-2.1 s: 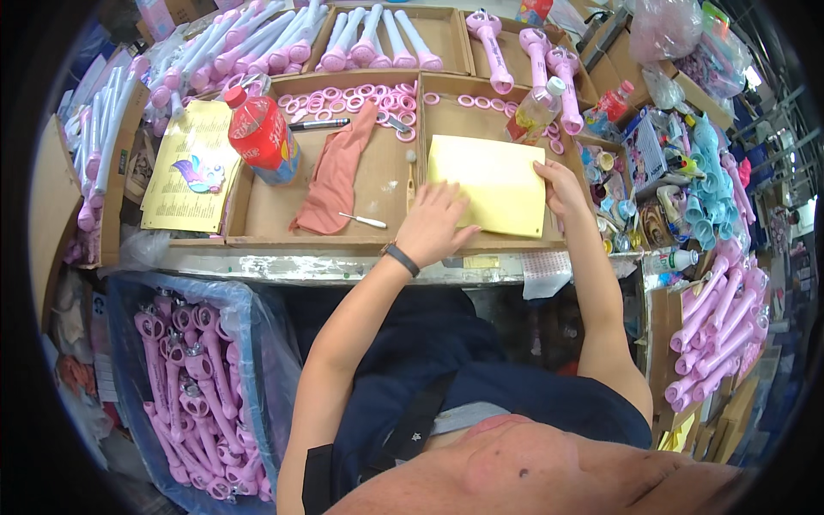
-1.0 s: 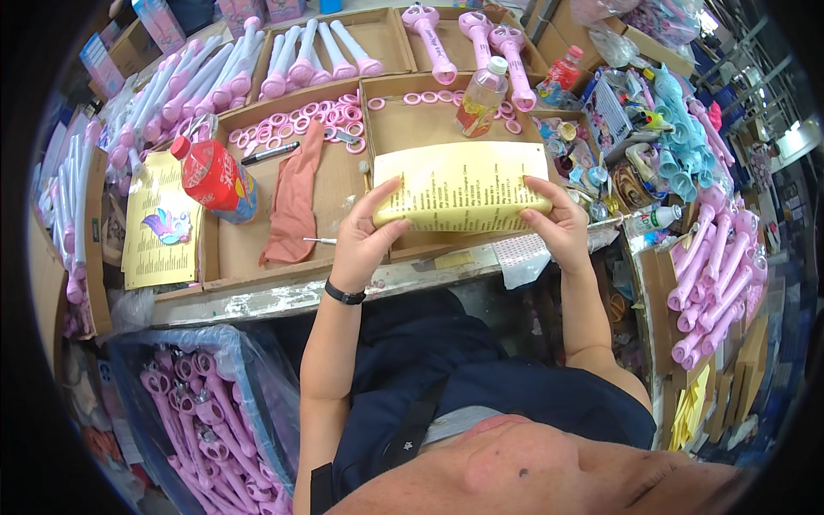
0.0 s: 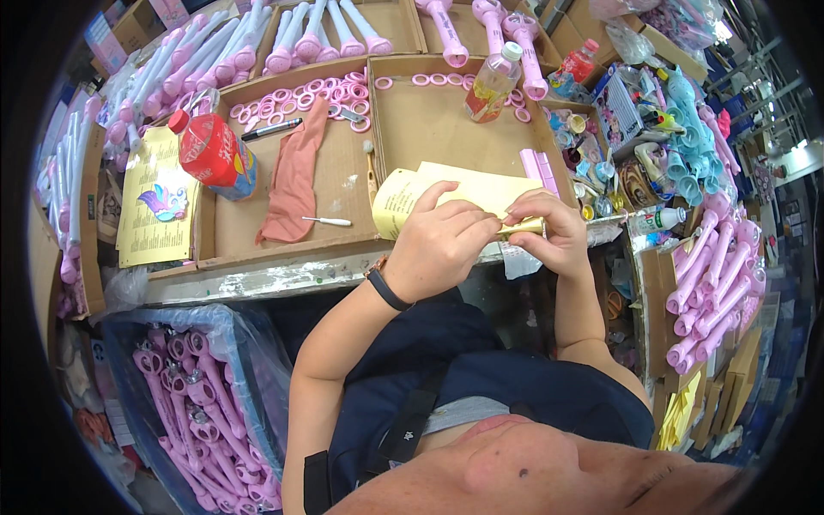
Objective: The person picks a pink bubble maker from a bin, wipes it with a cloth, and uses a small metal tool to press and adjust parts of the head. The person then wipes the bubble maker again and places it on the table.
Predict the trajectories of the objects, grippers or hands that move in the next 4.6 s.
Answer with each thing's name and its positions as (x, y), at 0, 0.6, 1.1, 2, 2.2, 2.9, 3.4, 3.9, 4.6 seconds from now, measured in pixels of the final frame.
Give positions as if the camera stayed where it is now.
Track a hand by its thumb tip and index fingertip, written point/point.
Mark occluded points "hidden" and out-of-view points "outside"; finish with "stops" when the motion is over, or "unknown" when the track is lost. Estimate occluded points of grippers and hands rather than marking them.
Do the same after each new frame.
yellow sticker sheet: (463, 196) (487, 206) (470, 145) (447, 168) stops
clear bottle of yellow liquid with white cap: (492, 85) (492, 85) (492, 85) (514, 66) (500, 88) (504, 98) (467, 125) (481, 112) (481, 112)
pink bubble wand with silver crown: hidden hidden hidden hidden hidden hidden hidden (190, 423) (341, 274)
salmon pink cloth: (294, 179) (294, 179) (294, 179) (294, 179) (294, 179) (294, 179) (294, 179) (298, 169) (323, 193)
left hand: (487, 234)/(491, 228) (453, 214)/(442, 210) (425, 107)/(424, 84) (468, 185)/(444, 146) (468, 187)/(443, 148) (237, 402)/(238, 387) (315, 443)/(301, 431) (228, 441)/(217, 436) (362, 278)/(355, 265)
right hand: (506, 240)/(512, 220) (545, 214)/(557, 209) (517, 89)/(517, 89) (492, 82)/(518, 72) (487, 102)/(511, 90) (532, 114)/(549, 102) (468, 142)/(468, 125) (288, 228)/(284, 214) (309, 243)/(303, 243)

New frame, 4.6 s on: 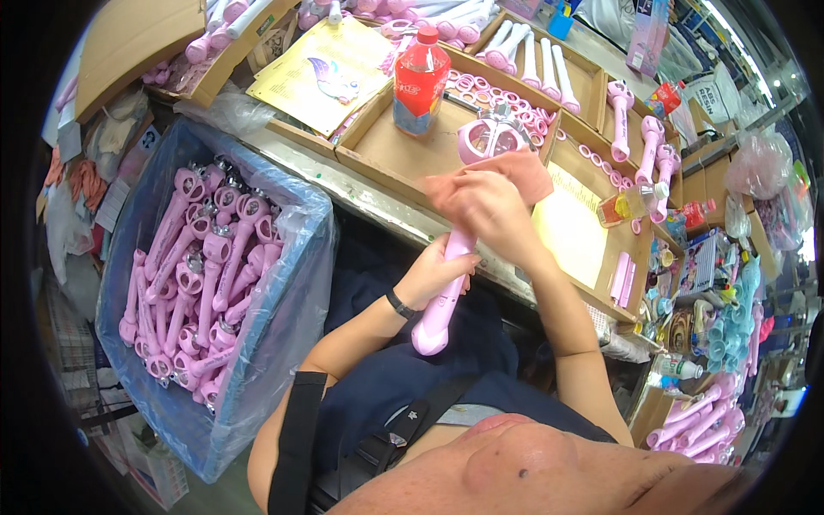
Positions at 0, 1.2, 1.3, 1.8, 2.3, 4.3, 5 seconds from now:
pink bubble wand with silver crown: (460, 245) (467, 241) (468, 239) (481, 228) (481, 243) (341, 227) (380, 265)
salmon pink cloth: (496, 178) (468, 210) (468, 211) (482, 210) (479, 212) (438, 319) (481, 195)
left hand: (478, 259)/(472, 246) (474, 249)/(463, 230) (474, 251)/(464, 237) (302, 423)/(295, 418) (439, 334)/(449, 292) (252, 210)/(325, 150) (378, 209)/(392, 203)
right hand: (467, 204)/(461, 199) (478, 211)/(467, 187) (477, 216)/(467, 187) (520, 182)/(475, 181) (531, 193)/(487, 160) (424, 272)/(403, 293) (450, 234)/(438, 213)

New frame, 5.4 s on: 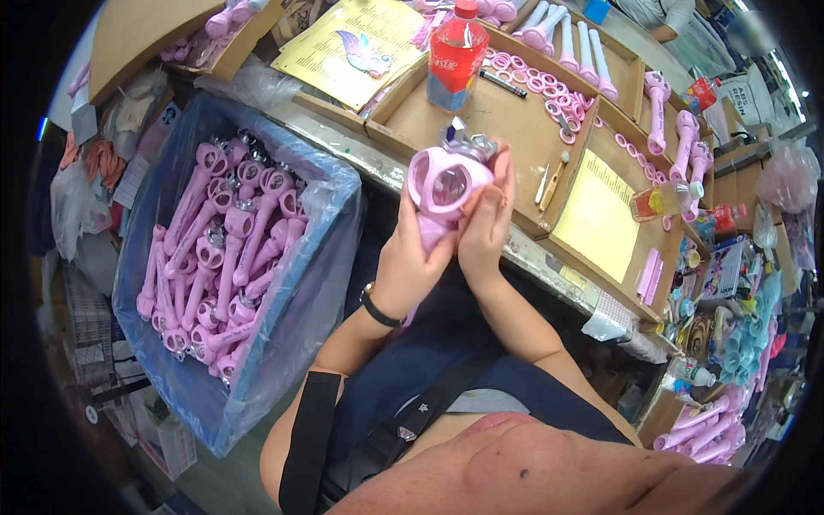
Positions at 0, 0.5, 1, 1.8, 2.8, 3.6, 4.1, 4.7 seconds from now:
pink bubble wand with silver crown: (431, 232) (437, 261) (431, 252) (416, 263) (418, 243) (438, 247) (453, 260) (453, 263)
salmon pink cloth: (492, 187) (506, 205) (503, 210) (481, 228) (538, 136) stops
small metal blade with yellow wrap: (574, 277) (574, 277) (574, 277) (574, 277) (558, 287) (562, 241) (515, 219) (500, 218)
left hand: (451, 231)/(409, 174) (424, 240)/(459, 218) (429, 207)/(457, 213) (389, 192)/(469, 228) (438, 166)/(502, 206) (453, 163)/(504, 194) (458, 176)/(502, 195) (463, 179)/(506, 203)
right hand: (498, 178)/(499, 142) (536, 158)/(472, 131) (519, 167)/(495, 143) (496, 190)/(499, 161) (559, 300)/(569, 285) (553, 257)/(558, 247) (513, 228)/(520, 223) (509, 222)/(516, 222)

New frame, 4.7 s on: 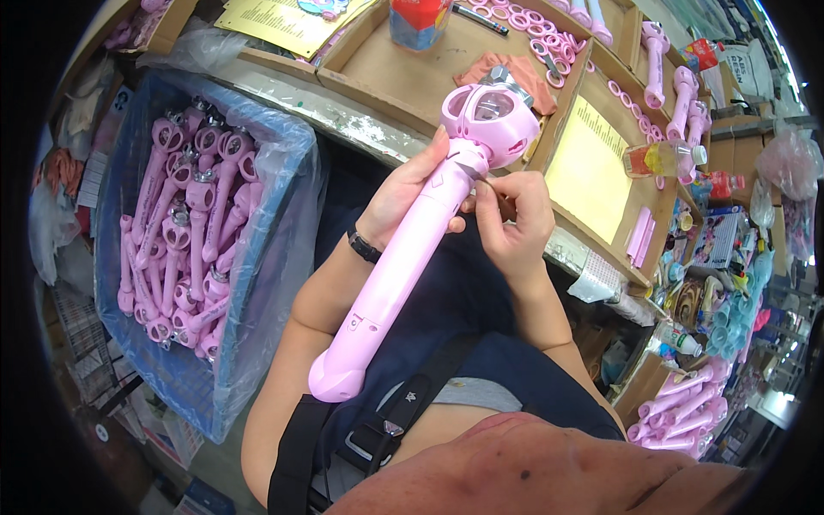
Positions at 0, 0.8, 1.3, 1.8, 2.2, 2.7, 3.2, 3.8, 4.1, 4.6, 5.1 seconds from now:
pink bubble wand with silver crown: (422, 229) (424, 232) (424, 230) (416, 230) (415, 230) (415, 231) (414, 231) (413, 231) stops
small metal blade with yellow wrap: (476, 178) (491, 178) (554, 149) (466, 206) (468, 207) (469, 208) (476, 200) (530, 187) (544, 171) (465, 217) (467, 209)
left hand: (431, 130)/(483, 157) (432, 130)/(486, 161) (435, 134)/(476, 150) (425, 131)/(457, 133) (427, 135)/(461, 140) (429, 137)/(464, 137) (427, 137)/(461, 142) (419, 135)/(462, 147) (413, 135)/(465, 152) (408, 132)/(451, 137) (409, 133)/(447, 135)
right hand: (488, 180)/(496, 181) (489, 183)/(497, 184) (537, 168)/(529, 157) (474, 206)/(484, 200) (480, 206)/(490, 201) (476, 211)/(487, 208) (479, 207)/(491, 205) (525, 196)/(520, 191) (550, 162)/(526, 156) (471, 227)/(487, 222) (465, 222)/(483, 217)

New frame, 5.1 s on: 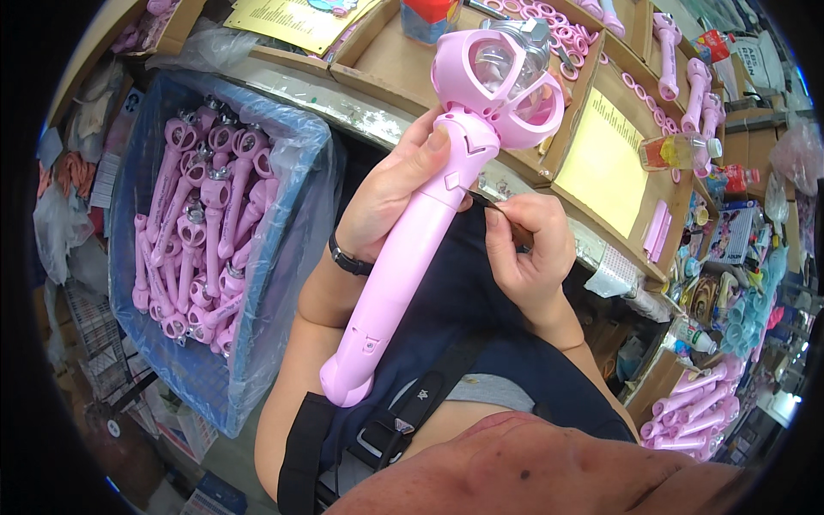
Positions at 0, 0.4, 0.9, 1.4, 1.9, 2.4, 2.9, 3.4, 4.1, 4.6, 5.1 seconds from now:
pink bubble wand with silver crown: (424, 221) (424, 223) (422, 225) (420, 227) (418, 237) (406, 226) (423, 235) (428, 240) (433, 245) stops
small metal blade with yellow wrap: (484, 201) (484, 203) (494, 199) (542, 150) (549, 103) (535, 81) (524, 166) (530, 157) (542, 153) (513, 172) (509, 170)
left hand: (425, 125)/(463, 128) (428, 128)/(464, 131) (423, 129)/(465, 138) (436, 142)/(478, 150) (432, 164)/(487, 180) (446, 122)/(495, 152) (441, 123)/(501, 153) stops
right hand: (483, 215)/(500, 210) (482, 217)/(500, 212) (484, 219)/(502, 216) (541, 178)/(534, 169) (562, 111)/(545, 114) (550, 78)/(531, 79) (532, 176)/(543, 167) (525, 169)/(534, 162) (529, 170)/(540, 162) (520, 172)/(530, 164) (522, 170)/(534, 164)

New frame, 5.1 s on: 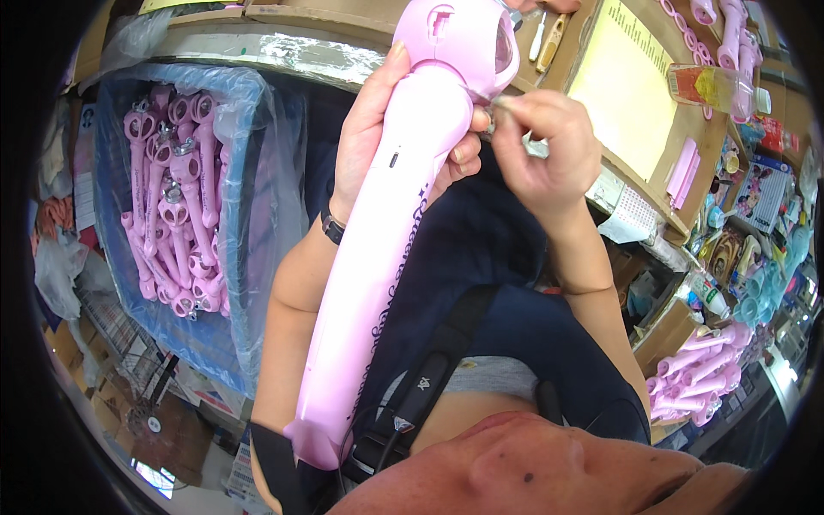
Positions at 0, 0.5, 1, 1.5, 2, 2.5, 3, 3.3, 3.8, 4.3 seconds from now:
small metal blade with yellow wrap: (491, 103) (526, 81) (546, 62) (530, 90) (505, 108) (506, 97) (541, 83) (550, 87) (534, 95) (507, 96)
right hand: (510, 101)/(527, 94) (512, 95)/(530, 88) (517, 97)/(531, 92) (527, 90)/(547, 85) (516, 94)/(533, 89) (515, 99)/(527, 94) (526, 91)/(540, 89) (532, 92)/(552, 83) (524, 95)/(546, 86) (533, 91)/(545, 85)

